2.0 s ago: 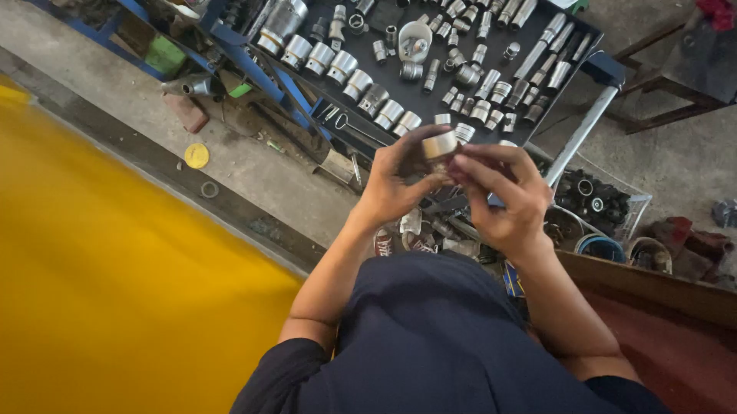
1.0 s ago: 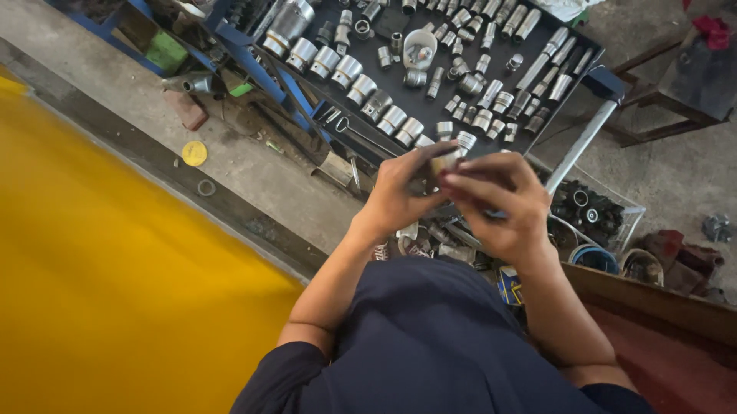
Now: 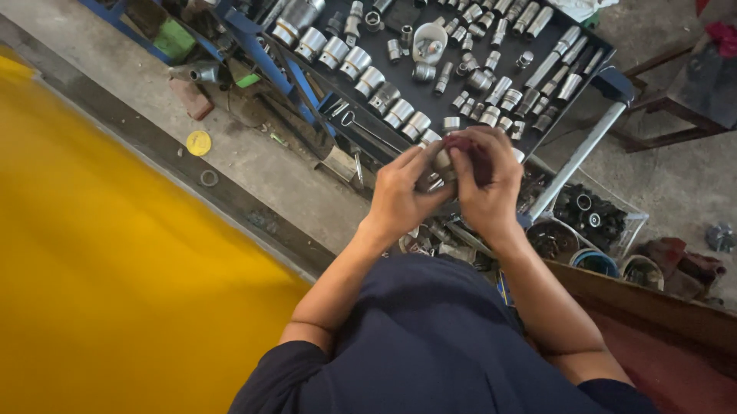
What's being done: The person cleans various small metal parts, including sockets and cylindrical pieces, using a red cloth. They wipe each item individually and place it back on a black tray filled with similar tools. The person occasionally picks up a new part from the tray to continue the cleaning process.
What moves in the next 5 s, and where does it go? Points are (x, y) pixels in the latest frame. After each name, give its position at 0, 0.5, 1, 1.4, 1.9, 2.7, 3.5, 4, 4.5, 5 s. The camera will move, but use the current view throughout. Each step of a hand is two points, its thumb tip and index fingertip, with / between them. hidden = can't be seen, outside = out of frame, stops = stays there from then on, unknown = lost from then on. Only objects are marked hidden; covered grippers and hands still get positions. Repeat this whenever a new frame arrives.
chrome socket: (440, 163) (435, 168) (436, 192) (427, 192) (396, 203) (377, 214) (348, 234) (339, 235) hidden hidden
red cloth: (474, 159) (462, 167) (455, 204) (441, 211) (397, 227) hidden (355, 234) (330, 213) (306, 193) (301, 206)
left hand: (450, 187)/(443, 140) (445, 188)/(438, 148) (439, 214)/(437, 180) (429, 221)/(434, 181) (398, 230)/(399, 193) (382, 238)/(369, 196) (366, 254)/(360, 209) (358, 248)/(354, 202) (320, 199)/(324, 156) (331, 214)/(316, 176)
right hand: (456, 149)/(460, 134) (452, 159)/(450, 145) (459, 194)/(442, 166) (441, 211)/(438, 199) (410, 233)/(398, 225) (405, 201)/(379, 187) (361, 241)/(344, 226) (330, 240)/(329, 233) (311, 206)/(298, 178) (314, 216)/(289, 220)

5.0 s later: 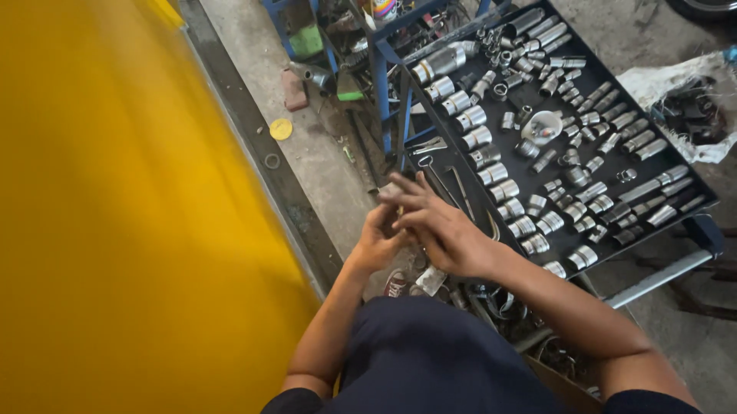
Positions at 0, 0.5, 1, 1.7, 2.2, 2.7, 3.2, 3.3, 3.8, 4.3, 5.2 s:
chrome socket: hidden hidden (406, 248) (427, 242) (409, 228) (408, 223) (421, 217) (424, 216) (437, 211) (451, 209) (432, 229)
red cloth: (409, 215) (400, 224) (392, 233) (458, 234) (423, 226) (429, 229) (407, 218) (411, 217) (431, 214) (465, 219) (431, 210)
left hand: (408, 235)/(408, 198) (419, 252)/(419, 220) (412, 262)/(420, 217) (431, 267)/(439, 230) (428, 242)/(425, 207) (425, 242)/(421, 206) (426, 240)/(423, 205) (426, 242)/(425, 205) (446, 241)/(452, 202) (456, 234)/(463, 200) (444, 242)/(450, 209)
right hand: (414, 229)/(400, 222) (412, 246)/(387, 228) (429, 252)/(402, 237) (465, 201)/(466, 193) (424, 232)/(420, 187) (430, 242)/(424, 216) (426, 245)/(405, 224) (429, 247)/(408, 228) (449, 249)/(435, 223) (462, 241)/(456, 215) (442, 231)/(435, 218)

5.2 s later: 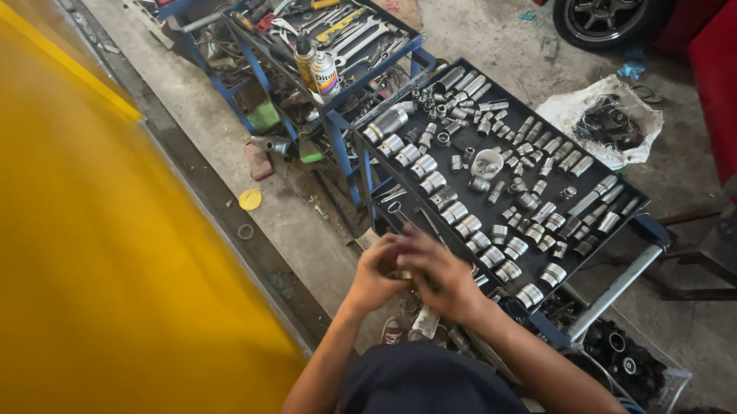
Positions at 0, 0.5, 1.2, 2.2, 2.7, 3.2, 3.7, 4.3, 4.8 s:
left hand: (416, 282)/(415, 249) (418, 285)/(416, 249) (412, 290)/(411, 254) (404, 282)/(398, 256) (404, 285)/(394, 250) (414, 301)/(407, 258) (402, 285)/(395, 256) (402, 284)/(394, 248) (398, 288)/(390, 251)
right hand: (412, 271)/(402, 261) (412, 272)/(404, 259) (413, 281)/(397, 270) (398, 279)/(380, 266) (403, 266)/(393, 254) (410, 275)/(395, 263) (401, 294)/(381, 280) (400, 287)/(385, 275) (400, 300)/(377, 282)

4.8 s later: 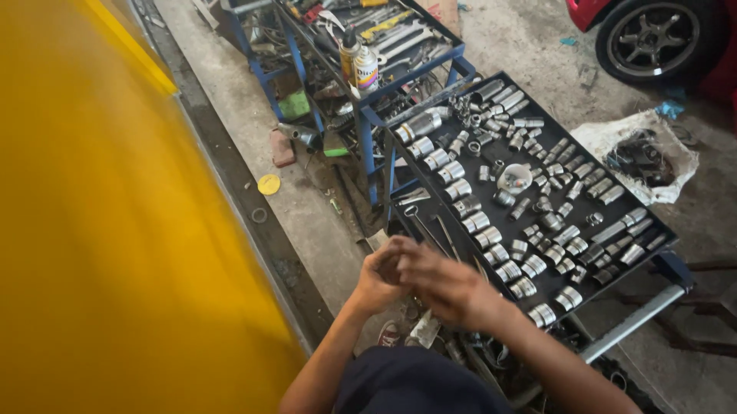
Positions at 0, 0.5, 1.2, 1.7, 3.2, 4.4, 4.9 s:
red cloth: hidden hidden hidden (391, 264) hidden (424, 257) (421, 265)
left hand: (414, 287)/(411, 248) (415, 284)/(412, 252) (417, 280)/(413, 255) (413, 281)/(400, 245) (416, 315)/(417, 277) (416, 268)/(407, 231) (392, 251)/(406, 234)
right hand: (418, 297)/(399, 274) (406, 305)/(387, 291) (405, 297)/(391, 279) (409, 295)/(396, 282) (418, 319)/(400, 308) (427, 261)/(418, 248) (415, 275)/(416, 257)

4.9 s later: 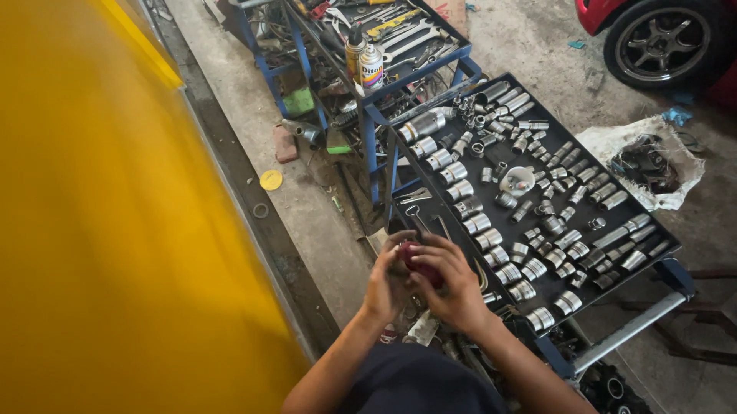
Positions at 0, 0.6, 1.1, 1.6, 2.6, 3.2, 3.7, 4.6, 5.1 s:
chrome socket: (400, 258) (404, 268) (403, 275) (413, 273) (411, 268) (413, 268) (425, 238) (436, 243) (433, 255)
red cloth: (421, 265) (418, 261) (421, 279) (421, 285) (422, 268) (422, 287) (450, 241) (447, 236) (449, 260)
left hand: (392, 250)/(408, 233) (402, 254)/(409, 256) (390, 256)/(397, 256) (407, 245)/(409, 255) (401, 243)/(414, 256) (403, 258)/(406, 256) (410, 227)/(421, 226) (444, 258)/(432, 207) (441, 269)/(443, 239)
right hand: (415, 275)/(417, 257) (417, 290)/(415, 267) (421, 287)/(410, 272) (430, 303)/(418, 288) (428, 289)/(418, 263) (423, 271)/(413, 265) (460, 249)/(463, 232) (449, 255)/(451, 224) (451, 267)/(451, 244)

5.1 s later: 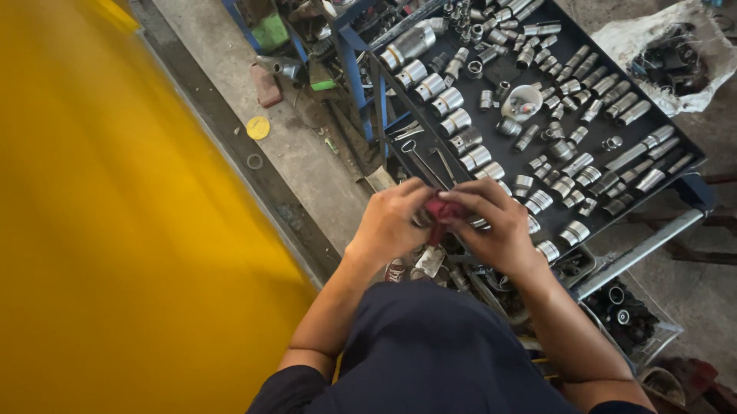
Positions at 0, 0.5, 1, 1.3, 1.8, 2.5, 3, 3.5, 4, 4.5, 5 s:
chrome socket: (421, 214) (440, 212) (500, 218) (563, 216) (575, 211) (566, 216) (558, 221) stops
red cloth: (444, 213) (452, 228) (631, 230) (611, 245) (573, 250) (575, 239) (441, 217) (382, 247) (364, 258) (375, 255) (371, 230)
chrome socket: (575, 233) (575, 233) (575, 233) (575, 233) (572, 237) (564, 223) hidden hidden hidden (371, 243) (359, 232)
left hand: (437, 223)/(436, 190) (458, 227)/(464, 202) (513, 230)/(507, 201) (573, 243)/(571, 224) (534, 225)/(577, 220) (564, 217)/(562, 212) (433, 199)/(462, 208) (375, 207)/(402, 234) (363, 231)/(390, 246) (363, 231)/(386, 240) (365, 226)/(371, 216)
right hand: (448, 219)/(444, 195) (463, 227)/(461, 206) (634, 226)/(638, 230) (594, 244)/(607, 232) (555, 247)/(573, 237) (550, 239)/(571, 223) (454, 219)/(437, 189) (400, 264)/(387, 244) (385, 281)/(365, 260) (383, 270)/(364, 248) (378, 256)/(371, 234)

